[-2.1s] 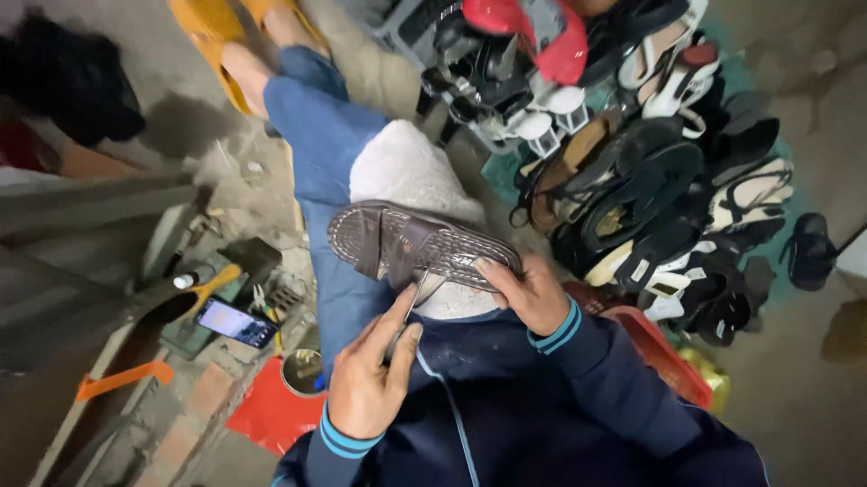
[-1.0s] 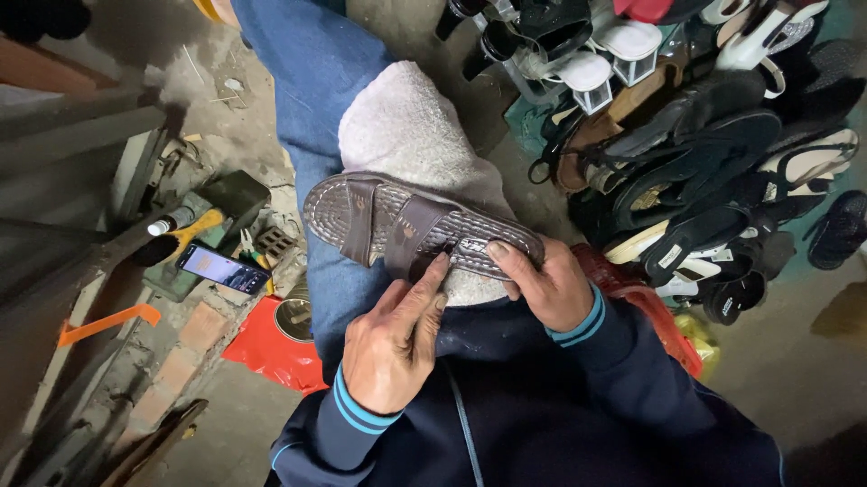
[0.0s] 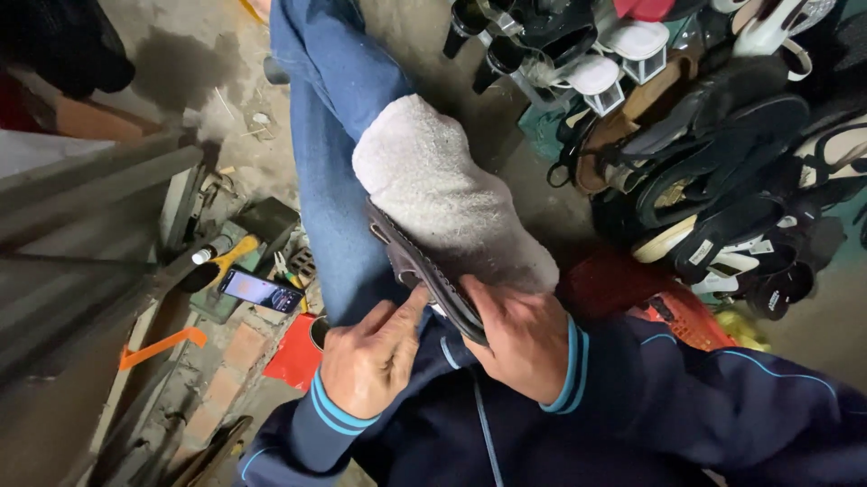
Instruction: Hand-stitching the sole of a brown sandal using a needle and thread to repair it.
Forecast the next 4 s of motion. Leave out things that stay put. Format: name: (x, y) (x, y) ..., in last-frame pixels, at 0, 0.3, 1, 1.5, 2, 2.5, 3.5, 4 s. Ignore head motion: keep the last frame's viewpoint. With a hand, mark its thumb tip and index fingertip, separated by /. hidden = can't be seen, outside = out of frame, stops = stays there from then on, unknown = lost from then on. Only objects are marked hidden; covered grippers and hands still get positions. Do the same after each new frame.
brown sandal: (424, 271) (427, 265) (422, 254) (425, 257) (398, 286) (394, 291) stops
stitching awl needle: (431, 298) (431, 289) (414, 294) (414, 294) (377, 317) (375, 327) (378, 315) (377, 316)
thin black thread: hidden hidden hidden hidden hidden hidden (439, 277) (408, 295)
left hand: (413, 327)/(422, 286) (425, 316)/(427, 275) (415, 301)/(429, 294) (417, 297)/(433, 273) (383, 323)/(390, 315) (377, 319)/(380, 324) (383, 313)/(383, 331) (392, 315)/(387, 329)
right hand: (464, 336)/(463, 280) (466, 317)/(467, 273) (457, 306)/(462, 266) (455, 304)/(460, 261) (470, 314)/(478, 290) (437, 302)/(439, 295) (475, 269)/(454, 268) (433, 303)/(400, 278)

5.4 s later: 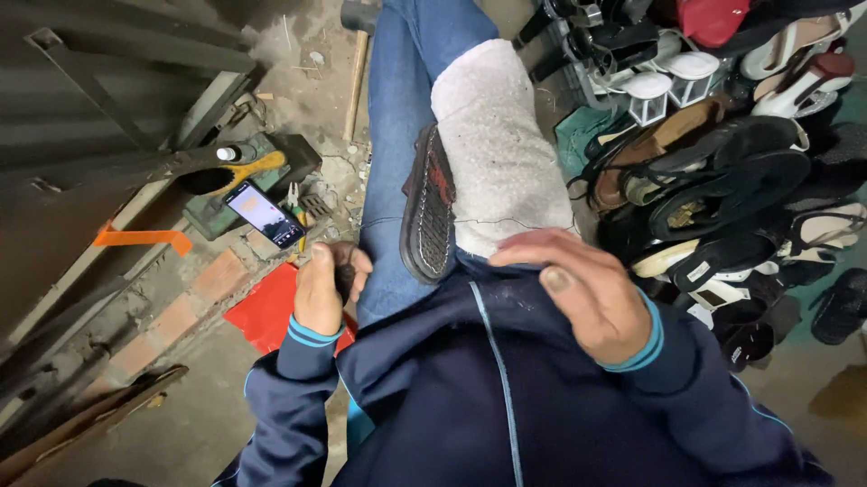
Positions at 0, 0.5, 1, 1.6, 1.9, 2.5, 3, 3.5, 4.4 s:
brown sandal: (429, 203) (429, 203) (429, 203) (429, 203) (445, 189) (501, 167) (505, 163) (504, 166) (437, 194)
stitching awl needle: (347, 268) (324, 292) (357, 264) (363, 259) (382, 248) (421, 232) (474, 196) (456, 207) (331, 281)
thin black thread: (474, 223) (482, 228) (486, 222) (383, 237) hidden hidden hidden hidden (479, 223)
left hand: (314, 242)/(371, 267) (281, 268)/(349, 284) (318, 259)/(372, 281) (337, 248)/(369, 273) (358, 227)/(395, 259) (396, 169)/(451, 227) (497, 194)/(495, 178) (469, 199)/(464, 229) (360, 279)/(352, 304)
right hand: (550, 264)/(498, 257) (581, 441)/(540, 406) (559, 262)/(545, 227) (487, 256)/(490, 296) (450, 261)/(472, 190) (553, 181)/(573, 228) (554, 180)/(570, 223) (546, 196)/(583, 233) (522, 246)/(568, 251)

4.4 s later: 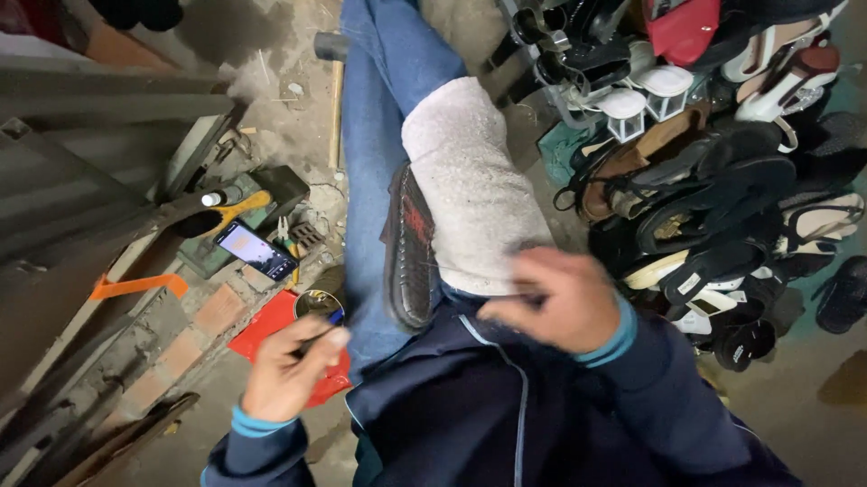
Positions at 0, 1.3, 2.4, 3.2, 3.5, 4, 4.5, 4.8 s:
brown sandal: (410, 249) (467, 227) (477, 208) (479, 208) (479, 213) (456, 236) stops
stitching awl needle: (314, 338) (460, 278) (497, 239) (505, 235) (500, 244) (460, 266) (454, 274) (454, 277)
thin black thread: (457, 268) (372, 258) stops
left hand: (343, 334)/(337, 359) (472, 277)/(477, 249) (487, 277)/(497, 245) (495, 271)/(506, 241) (489, 277)/(503, 248) (433, 296)/(453, 262) (454, 287)/(467, 265) (450, 286)/(465, 272)
right hand: (496, 297)/(543, 297) (482, 287)/(500, 239) (547, 226)/(551, 275) (541, 230)/(546, 268) (519, 254)/(540, 244) (477, 287)/(490, 267) (479, 284)/(490, 261) (480, 282)/(489, 260)

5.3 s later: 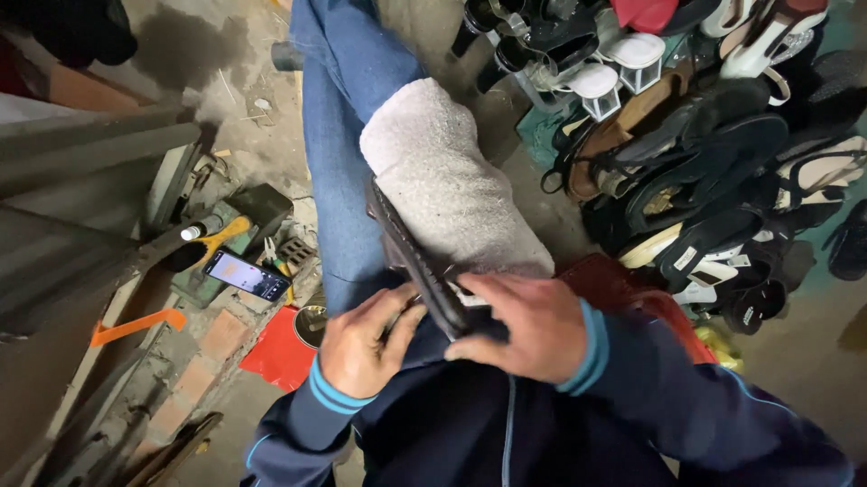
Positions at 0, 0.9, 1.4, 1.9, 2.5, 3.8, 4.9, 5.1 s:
brown sandal: (416, 257) (412, 263) (402, 255) (391, 264) (391, 264) (415, 250) (443, 228) (427, 240)
stitching awl needle: (410, 303) (406, 304) (389, 288) (327, 326) (337, 332) (391, 335) (428, 274) (401, 315)
left hand: (421, 307)/(427, 298) (414, 309)/(411, 318) (401, 290)/(385, 298) (337, 327)/(321, 351) (311, 335)/(360, 351) (412, 325)/(405, 342) (425, 274)/(430, 257) (414, 313)/(422, 314)
right hand: (451, 330)/(459, 283) (471, 301)/(452, 300) (441, 271)/(421, 237) (437, 313)/(412, 294) (444, 436)/(419, 418) (423, 286)/(404, 241) (471, 256)/(477, 229) (458, 288)/(466, 256)

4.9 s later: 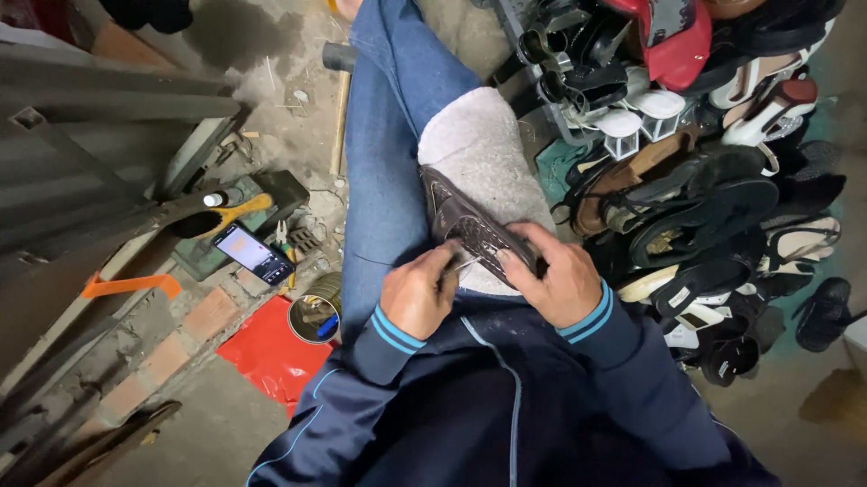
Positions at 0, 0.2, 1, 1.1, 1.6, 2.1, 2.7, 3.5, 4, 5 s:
brown sandal: (475, 227) (462, 234) (433, 250) (433, 250) (447, 239) (466, 240) (493, 224) (472, 218) (471, 221) (466, 231)
stitching awl needle: (455, 268) (430, 299) (335, 285) (373, 292) (442, 296) (465, 287) (445, 259) (513, 242) (513, 243) (477, 262)
left hand: (452, 267)/(459, 252) (442, 299)/(451, 300) (354, 284)/(346, 268) (397, 284)/(387, 251) (458, 290)/(465, 276) (474, 286)/(478, 277) (441, 290)/(447, 261) (498, 281)/(506, 247) (500, 279)/(508, 245) (459, 290)/(478, 262)
right hand: (503, 253)/(508, 232) (489, 280)/(497, 254) (522, 248)/(527, 223) (475, 263)/(466, 234) (476, 300)/(473, 242) (499, 304)/(556, 306) (546, 251)/(544, 258) (550, 243)/(531, 229) (545, 253)/(537, 232) (493, 273)/(511, 261)

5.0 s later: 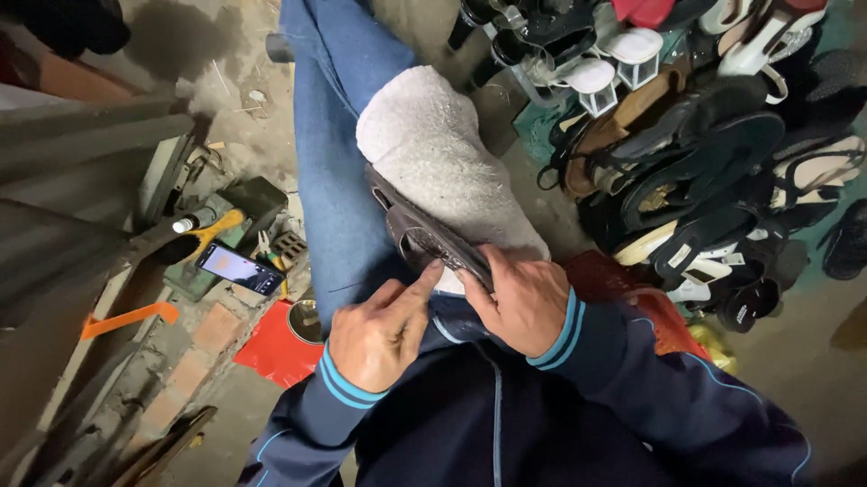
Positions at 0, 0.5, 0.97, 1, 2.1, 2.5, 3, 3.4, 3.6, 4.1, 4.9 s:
brown sandal: (428, 231) (422, 237) (419, 237) (419, 237) (397, 260) (392, 260) (399, 247) (384, 255) (386, 258) (380, 260) (384, 249)
stitching awl needle: (438, 268) (434, 270) (433, 269) (433, 270) (388, 306) (386, 304) (399, 278) (372, 300) (369, 301) (343, 324) (372, 325)
thin black thread: (345, 287) (345, 287) (345, 287) (345, 287) (459, 234) (454, 248) (437, 250) (425, 267) (429, 273) (437, 286) hidden
left hand: (422, 301)/(439, 268) (423, 299)/(441, 270) (421, 302)/(436, 269) (422, 302)/(434, 265) (386, 297)/(392, 312) (385, 295)/(392, 313) (405, 274)/(399, 296) (397, 298)/(396, 302) (381, 307)/(361, 312) (344, 329)/(349, 341) (355, 326)/(383, 335)
right hand: (460, 274)/(480, 257) (453, 276)/(473, 264) (451, 281)/(468, 267) (452, 282)/(468, 267) (442, 284)/(443, 283) (454, 253)/(456, 257) (450, 254)/(432, 246) (433, 275)/(410, 248) (413, 283)/(385, 251) (441, 305)/(420, 317) (392, 301)/(385, 295)

